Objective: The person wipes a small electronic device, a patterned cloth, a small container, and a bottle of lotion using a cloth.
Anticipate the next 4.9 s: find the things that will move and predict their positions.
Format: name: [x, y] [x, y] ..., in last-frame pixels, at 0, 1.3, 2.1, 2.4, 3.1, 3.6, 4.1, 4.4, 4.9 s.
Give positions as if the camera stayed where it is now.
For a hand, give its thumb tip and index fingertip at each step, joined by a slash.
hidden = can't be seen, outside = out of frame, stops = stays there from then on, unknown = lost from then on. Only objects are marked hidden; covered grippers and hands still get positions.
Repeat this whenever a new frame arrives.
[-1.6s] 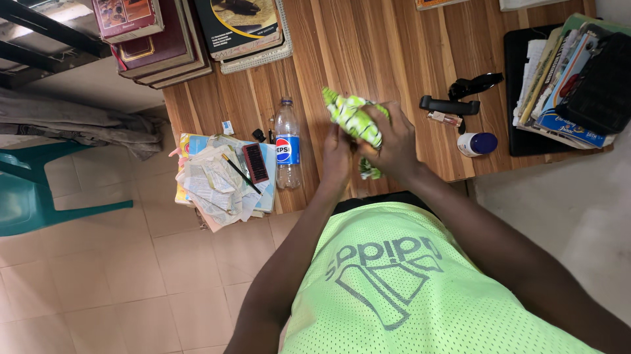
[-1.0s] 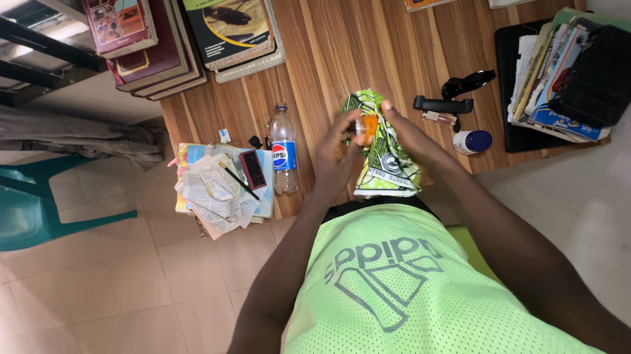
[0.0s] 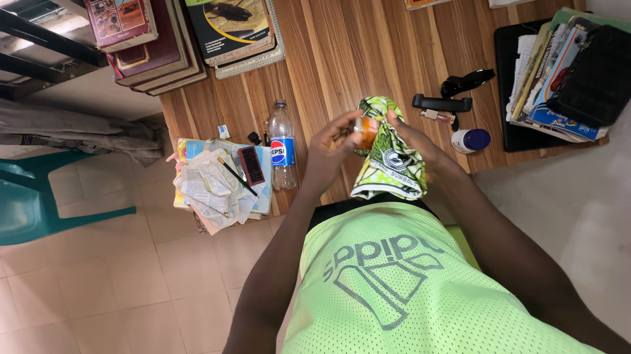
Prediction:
green patterned cloth: [388, 155] [435, 181] [462, 146] [407, 140] [374, 136] [335, 126] [352, 134] [356, 133] [341, 135]
small amber jar with silver lid: [363, 131] [419, 118] [579, 80] outside outside hidden hidden hidden hidden
empty Pepsi bottle: [282, 148] [282, 148] [282, 148] [282, 148] [282, 148] [282, 148] [286, 137] [290, 135] [265, 184]
left hand: [357, 137]/[358, 113] [430, 130]/[417, 97] [472, 156]/[460, 137] [418, 144]/[406, 126] [384, 137]/[374, 122] [327, 141]/[338, 130] [299, 158]/[268, 146] [302, 158]/[270, 145] [291, 191]/[256, 192]
right hand: [391, 113]/[369, 131] [432, 124]/[426, 129] [595, 90]/[575, 84] outside [564, 53]/[569, 53] [343, 154]/[337, 113] [358, 147]/[354, 123] [360, 147]/[358, 124] [346, 145]/[338, 123]

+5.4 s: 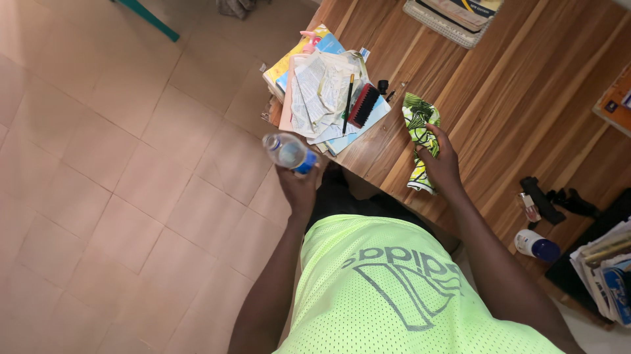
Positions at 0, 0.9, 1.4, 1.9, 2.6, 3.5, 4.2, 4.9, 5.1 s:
green patterned cloth: [421, 136] [420, 138] [421, 133] [407, 126] [294, 110] [424, 22] [441, 51] [562, 79] [549, 116]
empty Pepsi bottle: [293, 154] [288, 187] [284, 209] [284, 209] hidden hidden hidden hidden hidden
pink lotion pump bottle: [290, 90] [290, 90] [283, 95] [289, 106] [297, 121] [381, 106] [423, 111] [479, 138] [487, 136]
left hand: [318, 164]/[288, 150] [278, 138]/[275, 132] [297, 113]/[284, 99] [313, 124]/[303, 115] [307, 120]/[311, 107] [364, 101]/[390, 102] [411, 83]/[425, 68] [459, 129]/[467, 123] [462, 124]/[470, 123]
right hand: [419, 148]/[427, 125] [417, 151]/[424, 129] [418, 146]/[427, 123] [404, 140]/[415, 118] [320, 139]/[298, 106] [422, 39]/outside [423, 112]/[435, 79] [545, 103]/[561, 84] [594, 113]/[549, 99]

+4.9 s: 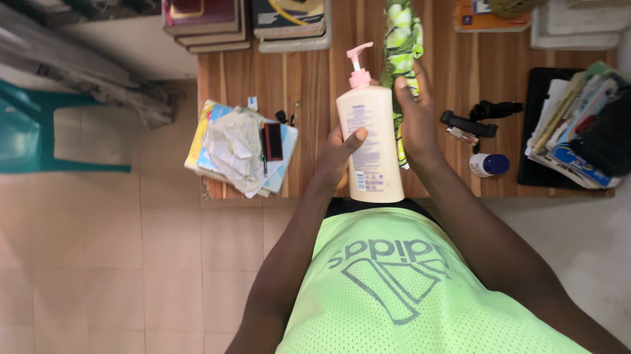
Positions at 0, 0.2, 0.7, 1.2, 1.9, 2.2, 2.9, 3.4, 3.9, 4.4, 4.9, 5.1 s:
green patterned cloth: [400, 54] [416, 80] [377, 76] [355, 65] [353, 63] [350, 61] [355, 56] [363, 57] [361, 55] [359, 56] [370, 53] [354, 56]
pink lotion pump bottle: [370, 143] [369, 142] [364, 141] [366, 134] [367, 129] [365, 128] [370, 121] [373, 123] stops
left hand: [363, 132]/[369, 119] [360, 129]/[369, 119] [361, 123]/[368, 117] [376, 126]/[364, 108] [376, 127]/[360, 102] [376, 125]/[360, 99] [382, 122]/[361, 93] [387, 126]/[366, 95] [385, 125]/[367, 95] [385, 125]/[369, 95] [383, 123]/[374, 101] [382, 119]/[369, 98]
right hand: [402, 79]/[405, 55] [439, 62]/[408, 67] [409, 89]/[414, 64] [381, 82]/[381, 57] [391, 86]/[378, 24] [387, 83]/[383, 7] [395, 83]/outside [389, 88]/[406, 11] [387, 92]/[403, 16] [393, 89]/[403, 21] [399, 84]/[394, 39] [381, 85]/[388, 47]

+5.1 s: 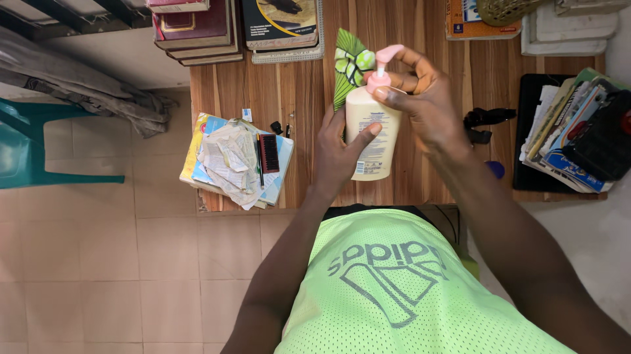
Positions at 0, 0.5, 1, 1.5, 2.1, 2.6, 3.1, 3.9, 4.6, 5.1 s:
green patterned cloth: [350, 65] [360, 63] [354, 62] [355, 62] [381, 65] [417, 84] [427, 85] [465, 131] [434, 124] [427, 53]
pink lotion pump bottle: [373, 132] [373, 135] [371, 127] [368, 124] [381, 148] [412, 161] [442, 144] [548, 119] [513, 110] [513, 110]
left hand: [379, 128]/[365, 106] [377, 134]/[369, 115] [380, 125]/[363, 103] [378, 125]/[360, 96] [383, 143]/[381, 120] [411, 156]/[408, 138] [447, 139]/[433, 126] [476, 142]/[470, 126] [430, 140]/[435, 129] [321, 190]/[320, 181]
right hand: [378, 94]/[384, 55] [383, 99]/[364, 91] [383, 89]/[373, 76] [399, 61]/[394, 47] [393, 104]/[377, 100] [431, 119]/[407, 114] [440, 158]/[456, 132] [538, 129]/[568, 103] [431, 144]/[450, 107] [428, 67]/[433, 39]

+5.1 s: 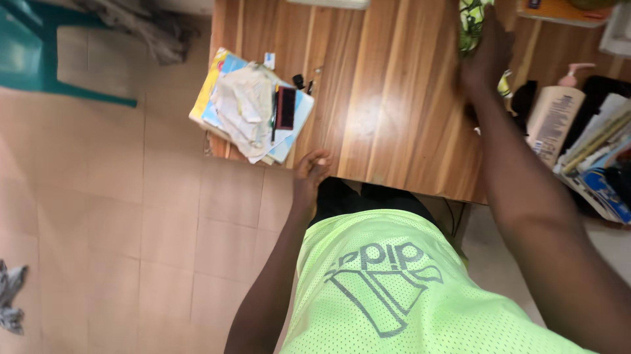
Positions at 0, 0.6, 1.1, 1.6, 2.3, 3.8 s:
green patterned cloth: [475, 31] [342, 159] [360, 72] [323, 124] [327, 190] [412, 100]
left hand: [322, 162]/[323, 152] [279, 174]/[272, 171] [291, 204]/[285, 199] [305, 221]/[296, 220] [324, 227]/[318, 222] [336, 90]/[338, 86]
right hand: [472, 49]/[487, 15] [366, 175]/[351, 159] [380, 104]/[365, 84] [356, 133]/[336, 126] [334, 180]/[327, 186] [417, 131]/[407, 115]

